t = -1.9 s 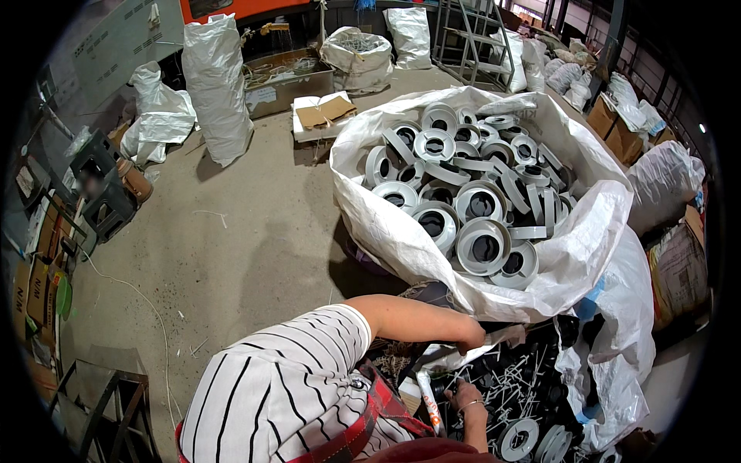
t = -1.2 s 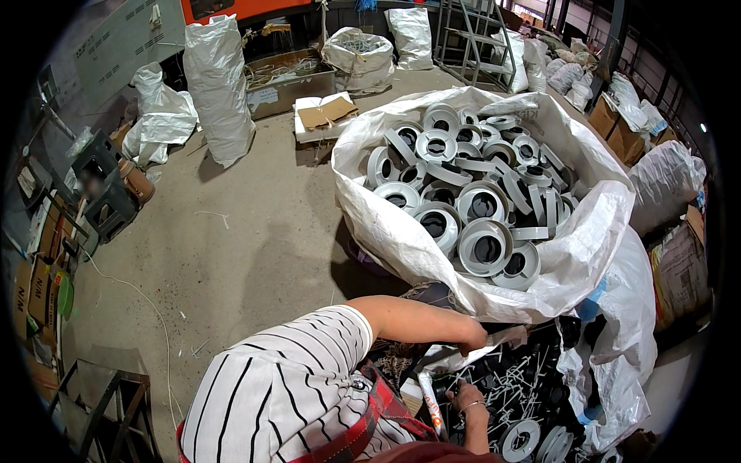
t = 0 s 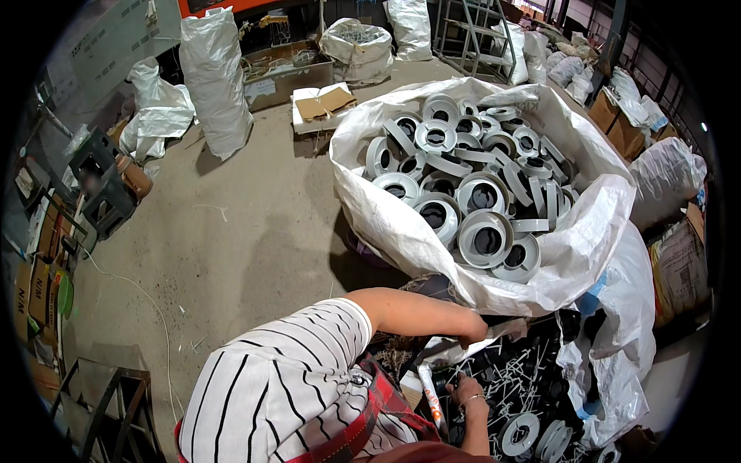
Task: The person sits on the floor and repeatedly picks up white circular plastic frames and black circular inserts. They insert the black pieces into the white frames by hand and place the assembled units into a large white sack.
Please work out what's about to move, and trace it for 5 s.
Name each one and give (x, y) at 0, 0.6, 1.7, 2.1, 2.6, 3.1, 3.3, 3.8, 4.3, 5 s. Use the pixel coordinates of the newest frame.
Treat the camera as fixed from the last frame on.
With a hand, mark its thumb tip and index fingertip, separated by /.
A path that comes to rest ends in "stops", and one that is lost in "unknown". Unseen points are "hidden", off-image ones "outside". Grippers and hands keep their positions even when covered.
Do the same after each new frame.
left hand: (460, 349)/(465, 337) (460, 349)/(466, 338) (459, 349)/(466, 337) (458, 349)/(464, 337) (460, 349)/(465, 337) (459, 350)/(464, 339) (459, 349)/(463, 338) (458, 349)/(465, 338) (459, 350)/(465, 340) (470, 366)/(485, 357)
right hand: (448, 387)/(460, 381) (448, 388)/(460, 381) (448, 387)/(460, 382) (447, 387)/(460, 381) (447, 387)/(459, 383) (445, 389)/(458, 383) (445, 387)/(457, 381) (446, 387)/(458, 381) (446, 387)/(457, 382) (472, 394)/(479, 395)

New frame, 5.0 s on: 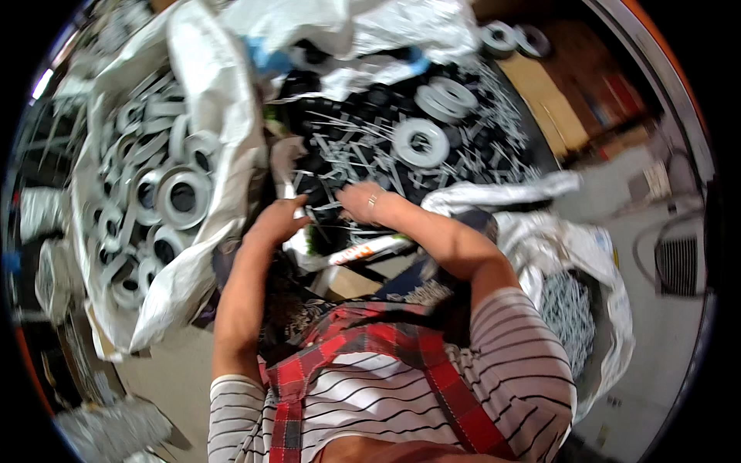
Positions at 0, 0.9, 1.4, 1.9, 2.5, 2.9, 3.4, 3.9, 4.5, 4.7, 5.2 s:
white circular plastic frame: (453, 96) (460, 98) (409, 118) (328, 119) (274, 126) (277, 123) (324, 139) (328, 157) (326, 134) (318, 135) (135, 232)
white circular plastic frame: (420, 142) (420, 142) (420, 142) (420, 142) (420, 142) (420, 142) (420, 142) (420, 142) (420, 142) (420, 142) (372, 165)
white circular plastic frame: (437, 105) (437, 105) (397, 129) (407, 141) stops
black circular insert: hidden hidden hidden hidden hidden hidden (351, 137) (354, 160) (349, 131) (339, 138) (140, 231)
left hand: (308, 220)/(305, 198) (361, 159)/(361, 141) (351, 149)/(345, 136) (307, 121)/(319, 126) (272, 119)/(278, 120) (288, 118)/(290, 121) (326, 137)/(335, 137) (326, 144)/(331, 161) (330, 148)/(331, 150) (321, 158)/(318, 146) (276, 137)/(259, 123)
right hand: (347, 214)/(351, 204) (439, 121)/(456, 91) (404, 151)/(402, 115) (354, 170)/(322, 130) (342, 128)/(351, 125) (341, 141)/(353, 140) (342, 154)/(347, 120) (351, 177)/(341, 137) (342, 147)/(352, 137) (340, 129)/(339, 158) (370, 191)/(367, 176)

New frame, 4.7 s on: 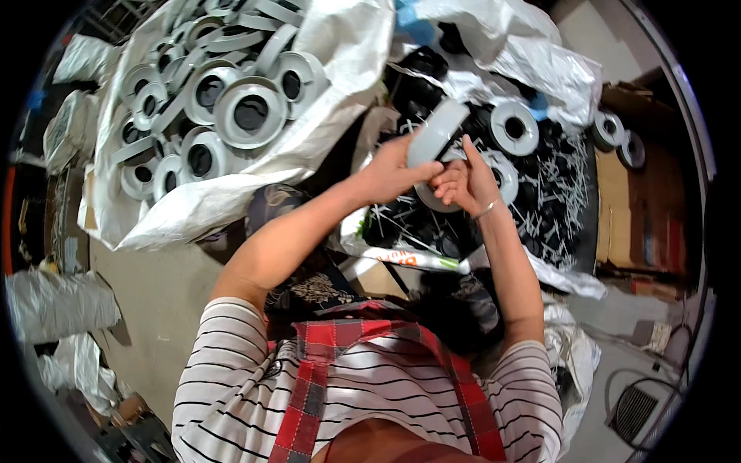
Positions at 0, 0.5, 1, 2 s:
white circular plastic frame: (437, 134) (175, 135) stops
white circular plastic frame: (440, 189) (446, 175) (427, 125) (417, 156)
black circular insert: (448, 145) (180, 134) stops
left hand: (439, 168)/(436, 148) (400, 115)/(384, 86) (416, 110)/(417, 118) (434, 142)/(434, 148)
right hand: (460, 142)/(441, 166) (439, 203)/(442, 187) (439, 147)/(439, 128) (436, 178)/(447, 134)

